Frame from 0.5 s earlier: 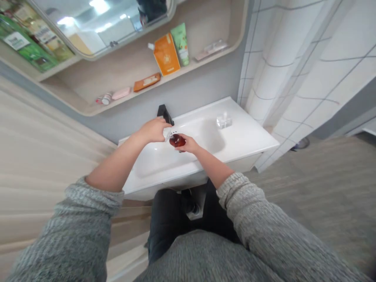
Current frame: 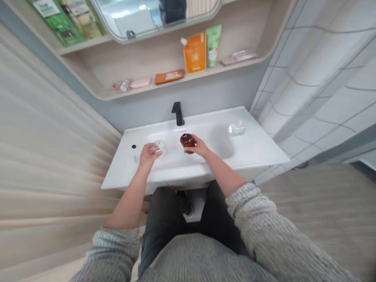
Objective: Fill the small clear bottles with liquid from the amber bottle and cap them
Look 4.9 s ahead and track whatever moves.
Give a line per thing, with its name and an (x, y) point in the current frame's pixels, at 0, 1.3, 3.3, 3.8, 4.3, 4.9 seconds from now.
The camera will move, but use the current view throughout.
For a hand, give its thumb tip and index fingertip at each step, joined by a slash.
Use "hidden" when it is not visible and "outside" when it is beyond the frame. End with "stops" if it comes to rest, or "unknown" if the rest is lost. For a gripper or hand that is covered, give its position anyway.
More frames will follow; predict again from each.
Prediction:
amber bottle: (188, 143) (254, 145) (257, 143) stops
small clear bottle: (157, 148) (161, 158) (180, 156) stops
white pump cap: (136, 158) (136, 158) (136, 158) (159, 153) (172, 154) (176, 153)
left hand: (162, 152)/(154, 145) (164, 162)/(158, 154) (138, 161)/(135, 160) (159, 155)/(159, 153) (173, 158)/(171, 156) (175, 158)/(177, 154)
right hand: (185, 150)/(186, 136) (255, 143)/(283, 133) (178, 164)/(179, 151) stops

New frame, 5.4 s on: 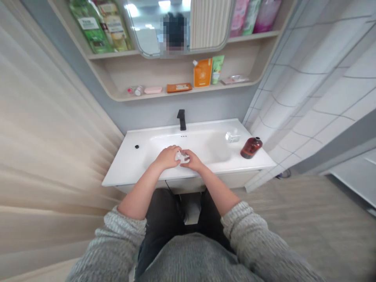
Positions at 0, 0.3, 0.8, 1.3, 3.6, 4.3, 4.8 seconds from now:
small clear bottle: (183, 158) (184, 158) (184, 158) (184, 158) (127, 155) stops
small clear bottle: (233, 137) (233, 137) (233, 137) (233, 137) (231, 133) (196, 147) (183, 155)
white pump cap: (179, 156) (180, 154) (180, 154) (181, 155) hidden hidden (124, 152)
white pump cap: (236, 132) (236, 132) (236, 132) (236, 132) hidden (196, 143) (182, 151)
left hand: (179, 160)/(181, 154) (180, 158)/(182, 149) (180, 157)/(179, 155) (179, 156)/(180, 155) (126, 156)/(109, 155) (136, 155)/(123, 150) (185, 163)/(182, 149)
right hand: (181, 165)/(180, 153) (180, 165)/(180, 153) (180, 165)/(180, 153) (181, 166)/(180, 153) (227, 136)/(238, 127) (193, 151)/(197, 144) (183, 161)/(184, 152)

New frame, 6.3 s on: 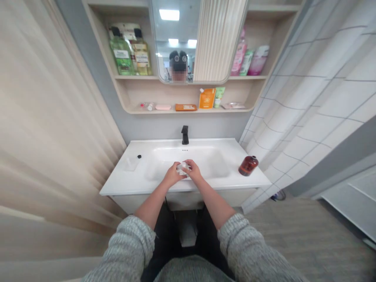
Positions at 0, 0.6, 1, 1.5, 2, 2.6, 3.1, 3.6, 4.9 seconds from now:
white pump cap: (184, 165) (184, 164) (184, 164) (184, 164) (184, 164) (184, 164) (184, 164) (188, 162) (189, 158)
right hand: (182, 168)/(184, 164) (184, 166)/(184, 163) (183, 167)/(184, 164) (183, 166)/(184, 164) (183, 166)/(184, 163) (185, 164)/(185, 164) (183, 166)/(184, 164) (187, 163)/(186, 161) (187, 159)/(187, 158)

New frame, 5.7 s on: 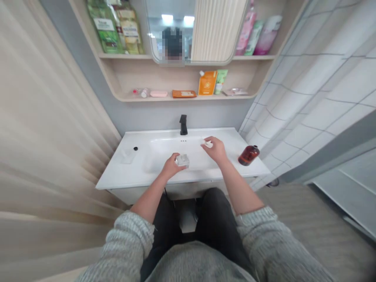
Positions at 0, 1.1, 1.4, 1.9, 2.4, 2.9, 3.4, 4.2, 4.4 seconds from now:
amber bottle: (248, 155) (248, 155) (248, 155) (248, 155) (250, 154) (237, 151) (193, 157) (190, 159) (189, 159)
small clear bottle: (183, 161) (181, 160) (182, 160) (183, 160) (181, 160) (181, 160) (177, 157) stops
white pump cap: (208, 144) (226, 145) (231, 146) stops
left hand: (185, 168)/(180, 156) (184, 167)/(179, 156) (185, 167)/(179, 155) (185, 167)/(180, 156) (184, 166)/(178, 156) (184, 166)/(178, 155) (181, 163)/(174, 153) (179, 162)/(176, 149) (178, 162)/(176, 149)
right hand: (203, 143)/(204, 141) (222, 142)/(223, 140) (191, 166)/(189, 154) (191, 162)/(192, 153) (241, 154)/(266, 149) (228, 154)/(237, 147) (189, 164)/(192, 154) (187, 168)/(189, 154) (187, 168)/(188, 155)

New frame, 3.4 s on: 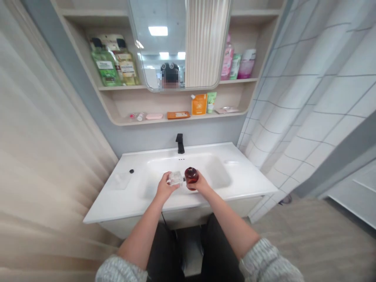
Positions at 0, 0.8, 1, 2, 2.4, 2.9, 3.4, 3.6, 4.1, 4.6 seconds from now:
left hand: (180, 185)/(172, 174) (177, 184)/(173, 170) (176, 184)/(174, 170) (173, 185)/(176, 168) stops

